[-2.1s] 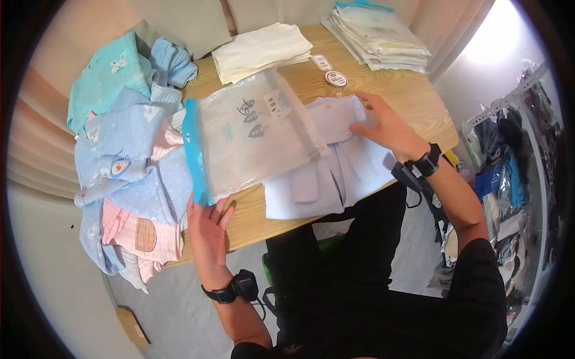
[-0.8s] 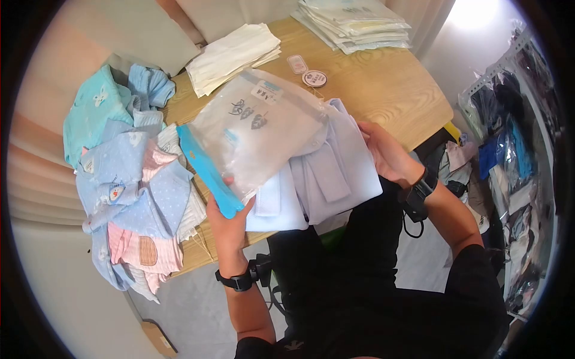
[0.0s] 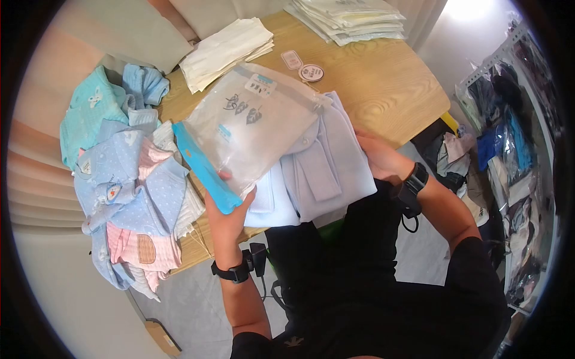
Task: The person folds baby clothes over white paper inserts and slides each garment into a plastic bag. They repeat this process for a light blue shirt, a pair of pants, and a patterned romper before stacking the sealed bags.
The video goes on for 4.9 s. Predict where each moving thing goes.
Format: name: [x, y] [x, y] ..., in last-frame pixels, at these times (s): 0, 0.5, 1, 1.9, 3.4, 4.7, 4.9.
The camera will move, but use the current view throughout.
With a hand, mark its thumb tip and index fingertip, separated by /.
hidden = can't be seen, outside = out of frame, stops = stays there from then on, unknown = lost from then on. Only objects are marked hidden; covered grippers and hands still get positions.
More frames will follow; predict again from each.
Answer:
plastic bag with blue zip edge: [246, 133] [243, 136] [236, 141] [225, 141] [280, 79] [262, 129] [269, 129]
folded pale lavender baby shirt: [327, 162] [323, 166] [317, 170] [316, 166] [368, 121] [372, 173] [365, 179]
paper hang tags on a string: [303, 67] [303, 67] [303, 67] [303, 67] [422, 100] hidden hidden
left hand: [254, 190]/[228, 177] [241, 195]/[215, 180] [242, 198]/[216, 185] [227, 194]/[202, 183] [277, 161]/[286, 135] [277, 184]/[285, 145] [281, 185]/[291, 150]
right hand: [345, 132]/[329, 135] [345, 132]/[323, 139] [334, 143]/[317, 148] [340, 157]/[330, 146] [417, 136]/[429, 124] [399, 200]/[392, 191] [395, 204]/[387, 194]

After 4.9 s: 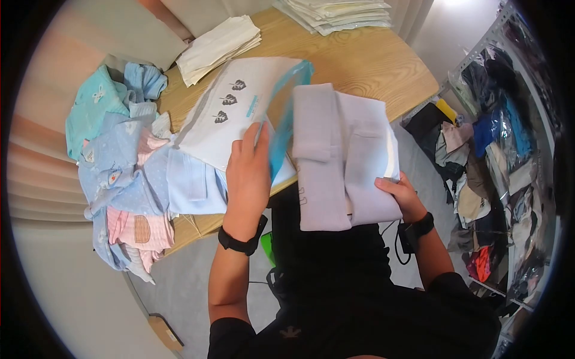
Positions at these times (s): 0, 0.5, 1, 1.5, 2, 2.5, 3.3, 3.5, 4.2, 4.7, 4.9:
plastic bag with blue zip edge: [246, 109] [256, 125] [249, 131] [252, 116] [250, 114] [250, 124] [257, 129] [258, 125] [293, 127] [319, 120] [315, 119]
folded pale lavender baby shirt: [345, 157] [345, 137] [336, 145] [324, 149] [321, 153] [327, 154] [328, 157] [327, 155] [345, 171] [343, 136] [340, 143]
left hand: [259, 160]/[266, 127] [274, 189]/[291, 150] [280, 198]/[289, 154] [261, 178]/[253, 163] [266, 177]/[260, 171] [288, 185]/[286, 181] [291, 194]/[288, 175] [293, 177]/[290, 151] [332, 146]/[338, 118] [323, 136]/[325, 112] [318, 147]/[316, 125]
right hand: [377, 181]/[369, 172] [370, 158]/[365, 150] [363, 162]/[358, 156] [357, 165]/[353, 158] [352, 167]/[347, 160] [344, 174]/[340, 163] [333, 181]/[333, 165] [349, 166]/[353, 158] [348, 158]/[342, 147] [337, 162]/[339, 144] [349, 166]/[355, 143]

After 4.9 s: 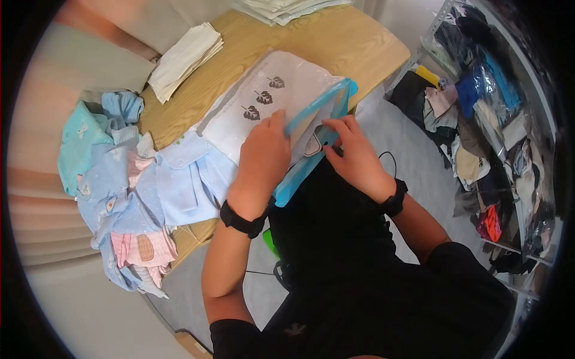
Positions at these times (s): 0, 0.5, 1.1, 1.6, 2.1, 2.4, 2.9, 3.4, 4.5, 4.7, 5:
folded pale lavender baby shirt: [298, 127] [290, 131] [290, 131] [290, 131] [290, 131] [290, 131] [290, 131] [290, 131] [282, 136] [284, 138] hidden
paper hang tags on a string: [313, 145] [311, 142] [306, 137] [305, 138] [323, 139] [319, 128] [306, 137] [301, 131] [297, 140] [297, 132] hidden
left hand: [288, 136]/[282, 115] [289, 150]/[287, 118] [279, 143]/[279, 110] [274, 139]/[272, 110] [270, 136]/[268, 109] [270, 136]/[267, 110] [263, 126]/[261, 110] [260, 127]/[261, 112] [274, 133]/[276, 119] [278, 134]/[278, 120] [296, 155]/[292, 130]
right hand: [324, 148]/[326, 125] [309, 153]/[319, 134] [312, 146]/[311, 133] [313, 148]/[304, 137] [345, 133]/[338, 145] [343, 129]/[332, 138] [328, 144]/[318, 145] [319, 144]/[309, 135] [306, 152]/[298, 133] [307, 138]/[303, 122] [312, 146]/[310, 136]

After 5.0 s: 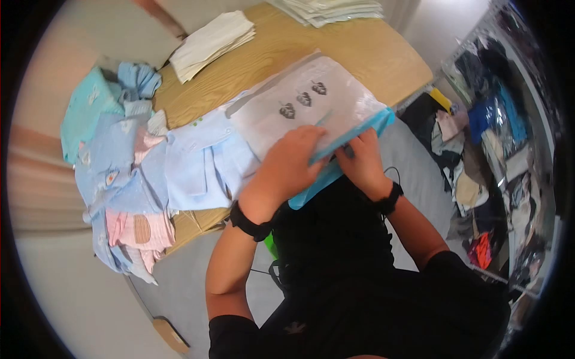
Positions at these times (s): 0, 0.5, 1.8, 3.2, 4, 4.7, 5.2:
plastic bag with blue zip edge: [313, 117] [314, 109] [314, 109] [314, 109] [320, 101] [349, 120] [365, 165]
folded light blue baby garment: [211, 162] [211, 162] [223, 193] [335, 214] [406, 198] [380, 194] [379, 209]
left hand: [322, 155]/[322, 130] [192, 190]/[167, 186] [202, 234]/[193, 228] [325, 236]/[309, 218] [334, 131]/[334, 118] [383, 159]/[391, 141] [379, 249]/[394, 234]
right hand: [335, 149]/[336, 139] [318, 170]/[307, 151] [268, 224]/[265, 203] [336, 176]/[329, 163] [413, 174]/[403, 159] [397, 154]/[380, 138] [382, 174]/[376, 150]

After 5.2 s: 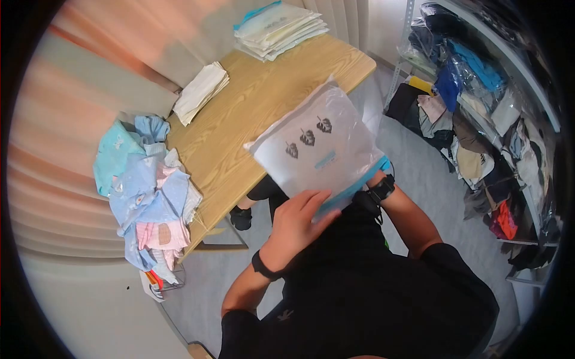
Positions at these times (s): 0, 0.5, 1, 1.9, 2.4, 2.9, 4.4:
plastic bag with blue zip edge: [319, 154] [316, 172] [318, 171] [321, 189] [316, 190] [312, 189] [304, 187]
folded light blue baby garment: [331, 184] [324, 199] hidden hidden hidden hidden hidden
left hand: [321, 209]/[322, 191] [293, 196]/[289, 186] [306, 206]/[304, 198] [290, 185]/[270, 161] [285, 185]/[265, 168] [280, 186]/[260, 171] [278, 190]/[254, 181]
right hand: [322, 155]/[318, 139] [313, 167]/[305, 155] [313, 167]/[305, 155] [336, 178]/[326, 160] [306, 171]/[296, 159] [298, 169]/[286, 162] [309, 159]/[306, 143]

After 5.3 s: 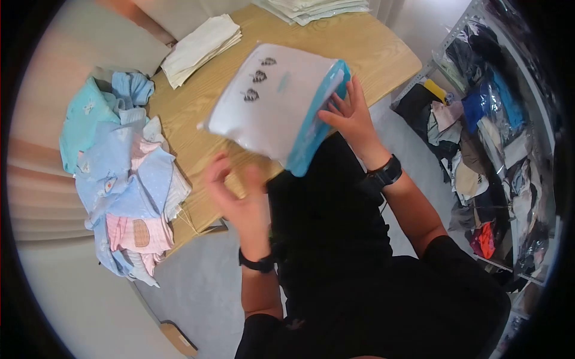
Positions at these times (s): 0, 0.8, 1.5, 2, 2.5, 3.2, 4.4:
plastic bag with blue zip edge: [279, 103] [262, 88] [254, 86] [266, 104] [266, 95] [259, 85] [229, 99]
folded light blue baby garment: hidden [273, 104] [270, 106] [267, 132] [251, 122] [254, 107] [240, 127]
left hand: [250, 164]/[228, 154] [234, 103]/[233, 101] [255, 111]/[250, 103] [230, 115]/[234, 111] [218, 122]/[215, 99] [213, 109]/[221, 91] [211, 152]/[206, 119]
right hand: [325, 110]/[347, 78] [319, 87]/[319, 73] [302, 94]/[312, 90] [297, 143]/[300, 133] [243, 105]/[247, 91] [218, 106]/[224, 103] [211, 116]/[205, 105]

